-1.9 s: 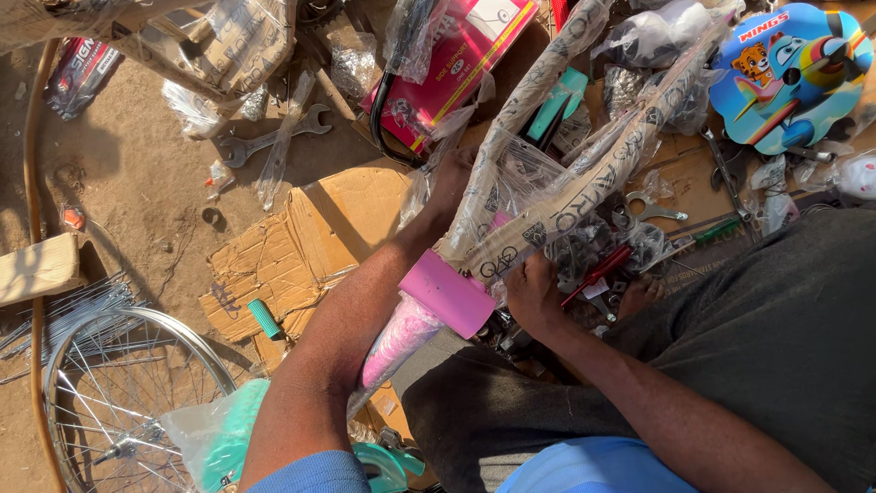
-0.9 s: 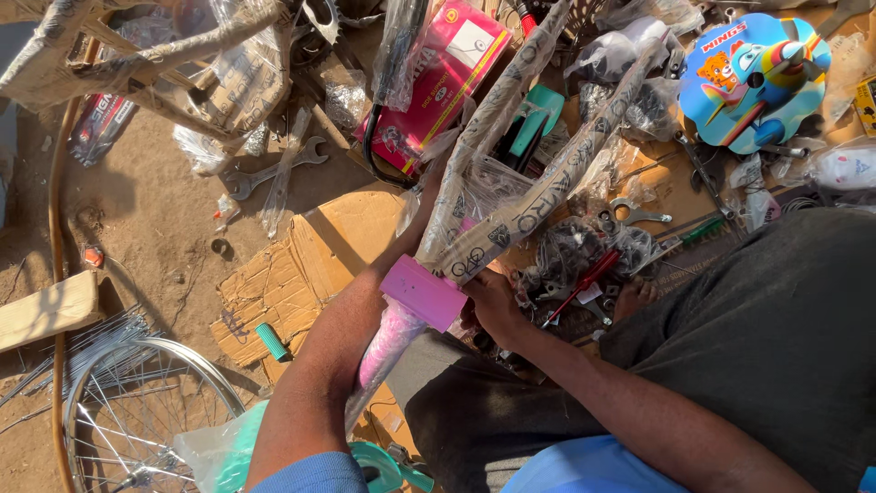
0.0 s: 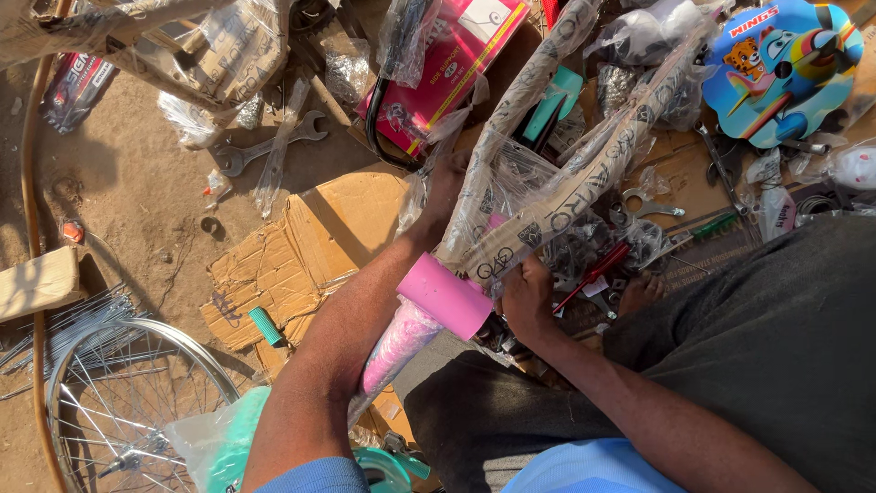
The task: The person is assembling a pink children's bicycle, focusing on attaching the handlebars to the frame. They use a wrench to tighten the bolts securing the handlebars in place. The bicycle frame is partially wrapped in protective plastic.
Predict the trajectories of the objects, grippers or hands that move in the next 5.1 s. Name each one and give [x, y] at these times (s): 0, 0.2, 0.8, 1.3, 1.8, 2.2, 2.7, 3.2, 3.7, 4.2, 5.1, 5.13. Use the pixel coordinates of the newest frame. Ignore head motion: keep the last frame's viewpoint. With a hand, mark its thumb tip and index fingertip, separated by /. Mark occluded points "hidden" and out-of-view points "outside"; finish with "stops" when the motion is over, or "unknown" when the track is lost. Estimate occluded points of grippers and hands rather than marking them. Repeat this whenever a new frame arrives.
pink bicycle frame in protective wrap: [483, 256] [481, 256] [486, 265] [493, 268] [446, 199] [473, 187] [482, 199] [473, 206] [428, 200] [427, 195] [421, 180] [421, 180]
small steel wrench: hidden hidden hidden hidden [501, 263] [518, 248] [517, 306] hidden hidden hidden hidden hidden
left hand: [489, 169]/[488, 173] [482, 172]/[488, 155] [485, 175]/[488, 170] [505, 175]/[506, 163] [432, 142]/[423, 132] [432, 155]/[419, 148] [414, 206]/[405, 201] [506, 307]/[469, 313] [466, 250]/[462, 227] [523, 203]/[469, 209] [459, 169]/[452, 179] [461, 169]/[454, 177]
right hand: [508, 266]/[501, 271] [502, 268]/[491, 261] [479, 269]/[469, 276] [449, 288]/[441, 302] [517, 284]/[529, 299] [542, 246]/[532, 240] [546, 298]/[536, 298] [521, 218]/[523, 214] [476, 166]/[464, 146] [476, 164]/[461, 148] [480, 154]/[455, 159] [480, 154]/[455, 160]

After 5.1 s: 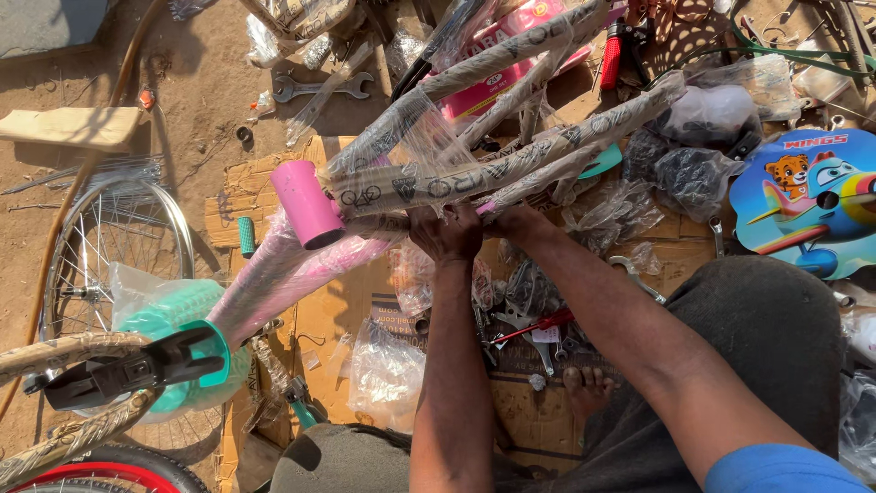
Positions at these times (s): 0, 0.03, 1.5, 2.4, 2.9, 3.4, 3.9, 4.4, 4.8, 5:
pink bicycle frame in protective wrap: [404, 189] [403, 189] [402, 190] [402, 195] [384, 203] [387, 200] [380, 211] [394, 189] stops
clear plastic bag with red print: [416, 279] [416, 279] [416, 279] [416, 279] [416, 279] [416, 279] [416, 279] [360, 345] [368, 363] [368, 363]
left hand: [456, 197]/[448, 203] [457, 197]/[450, 202] [443, 200]/[446, 201] [433, 212]/[435, 202] [382, 245]/[384, 238] [433, 239]/[437, 220] [415, 227]/[430, 221] [422, 261]/[421, 250] [450, 254]/[448, 240] [470, 250]/[466, 236]
right hand: [491, 193]/[471, 189] [491, 194]/[470, 189] [503, 198]/[488, 188] [489, 233]/[493, 217] [511, 343]/[503, 336] [489, 359]/[473, 346] [525, 287]/[515, 258] [443, 381]/[419, 367] [504, 302]/[496, 297] [604, 232]/[595, 228]

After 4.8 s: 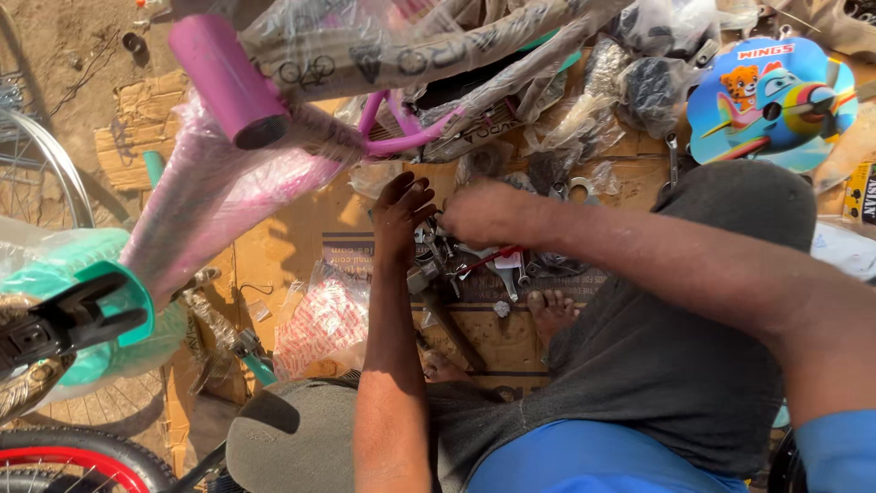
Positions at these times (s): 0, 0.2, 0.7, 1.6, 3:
pink bicycle frame in protective wrap: [363, 82] [363, 82] [356, 68] [360, 57] [381, 33]
left hand: [416, 186]/[411, 174] [437, 180]/[431, 167] [439, 137]/[436, 138] [415, 142]/[433, 137] [389, 135]/[443, 90]
right hand: [476, 232]/[467, 229] [577, 146]/[567, 145] [688, 134]/[671, 100] [643, 229]/[641, 219] [445, 194]/[413, 172]

